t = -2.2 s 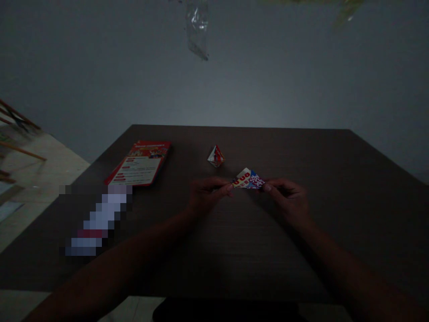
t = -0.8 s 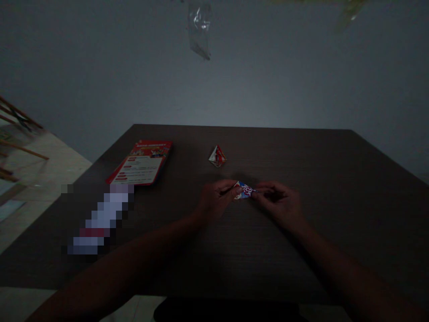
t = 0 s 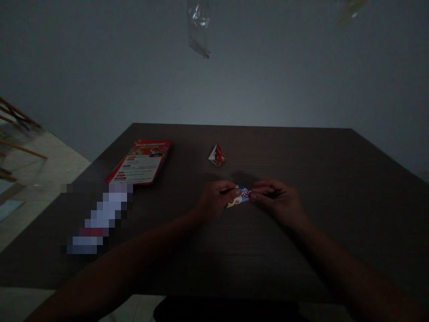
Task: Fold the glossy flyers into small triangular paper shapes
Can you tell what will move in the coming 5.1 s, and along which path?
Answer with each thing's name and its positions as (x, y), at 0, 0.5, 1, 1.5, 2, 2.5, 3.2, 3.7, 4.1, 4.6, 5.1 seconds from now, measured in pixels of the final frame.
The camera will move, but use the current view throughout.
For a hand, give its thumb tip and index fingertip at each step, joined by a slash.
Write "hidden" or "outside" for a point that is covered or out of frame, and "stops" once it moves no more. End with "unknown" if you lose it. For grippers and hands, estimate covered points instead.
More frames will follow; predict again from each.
folded purple, blue and yellow flyer: (241, 196) (245, 199) (248, 200) (247, 198) (248, 199) (247, 196) (248, 193) (247, 189) (246, 186) (245, 185) (247, 191)
left hand: (241, 192)/(240, 194) (242, 195)/(239, 201) (244, 197)/(241, 202) (241, 194)/(240, 200) (243, 194)/(241, 199) (242, 192)/(240, 196) (242, 189)/(241, 194) (241, 186)/(239, 191) (240, 184)/(238, 189) (238, 183)/(237, 188) (239, 188)/(237, 193)
right hand: (251, 196)/(253, 187) (259, 186)/(257, 183) (260, 188)/(260, 200) (256, 191)/(259, 206) (253, 194)/(258, 210) (253, 196)/(258, 212) (249, 202)/(258, 218) (247, 205)/(255, 220) (246, 205)/(252, 220) (246, 205)/(251, 218) (256, 194)/(254, 203)

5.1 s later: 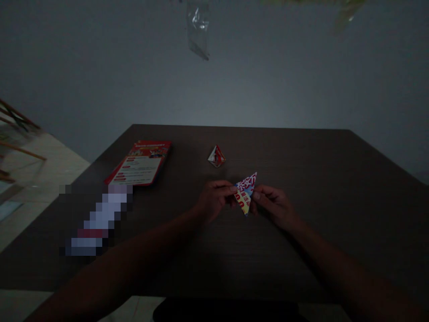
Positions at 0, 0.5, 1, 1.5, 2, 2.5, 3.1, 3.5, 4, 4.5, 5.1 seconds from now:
folded purple, blue and yellow flyer: (246, 192) (248, 197) (249, 194) (248, 196) (247, 199) (247, 196) (245, 194) (248, 196) (247, 193) (245, 199) (245, 201)
left hand: (238, 189)/(236, 195) (241, 193)/(237, 198) (251, 211)/(246, 184) (246, 207)/(248, 187) (244, 202)/(246, 188) (240, 199)/(245, 187) (240, 195)/(246, 187) (242, 195)/(246, 193) (243, 197)/(240, 199) (247, 200)/(247, 189) (245, 197)/(246, 196)
right hand: (255, 195)/(253, 204) (252, 198)/(250, 201) (252, 199)/(256, 200) (251, 199)/(257, 201) (249, 198)/(252, 197) (253, 195)/(252, 188) (255, 199)/(248, 200) (255, 200)/(254, 204) (253, 199)/(257, 197) (246, 204)/(249, 190) (247, 203)/(246, 194)

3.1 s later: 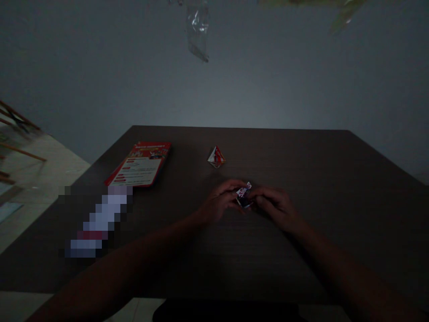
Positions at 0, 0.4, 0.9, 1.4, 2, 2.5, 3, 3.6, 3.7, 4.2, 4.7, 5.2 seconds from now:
folded purple, blue and yellow flyer: (245, 195) (248, 197) (247, 194) (245, 200) (245, 202) (247, 204) (246, 205) (245, 205) (246, 205) (246, 208) (246, 203) (247, 203)
left hand: (240, 196)/(246, 188) (242, 196)/(246, 194) (243, 198)/(240, 200) (247, 201)/(247, 190) (245, 198)/(246, 197) (246, 198)/(243, 198) (245, 198)/(242, 200) (244, 195)/(240, 198) (245, 195)/(241, 198) (244, 199)/(240, 203) (242, 195)/(234, 206) (241, 194)/(234, 206)
right hand: (255, 200)/(248, 201) (255, 201)/(254, 205) (253, 200)/(257, 198) (246, 205)/(249, 191) (247, 204)/(246, 195) (247, 204)/(246, 196) (247, 203)/(245, 198) (249, 198)/(245, 203) (249, 198)/(245, 203) (248, 199)/(245, 205) (248, 196)/(246, 200) (250, 194)/(246, 196)

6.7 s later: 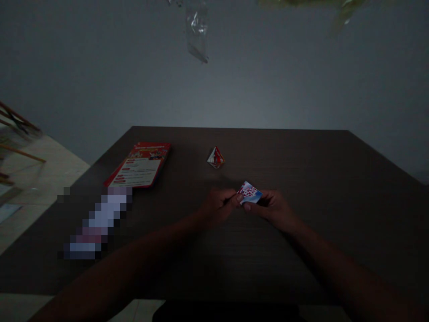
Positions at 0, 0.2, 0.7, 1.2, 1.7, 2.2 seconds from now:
folded purple, blue and yellow flyer: (249, 194) (246, 198) (248, 201) (251, 210) (249, 202) (249, 198)
left hand: (242, 198)/(236, 210) (242, 199)/(237, 211) (243, 201)/(237, 213) (247, 206)/(239, 218) (245, 200)/(239, 214) (243, 197)/(236, 211)
right hand: (246, 207)/(244, 205) (250, 196)/(246, 200) (251, 195)/(246, 201) (251, 195)/(248, 201) (249, 196)/(245, 201) (249, 198)/(244, 198)

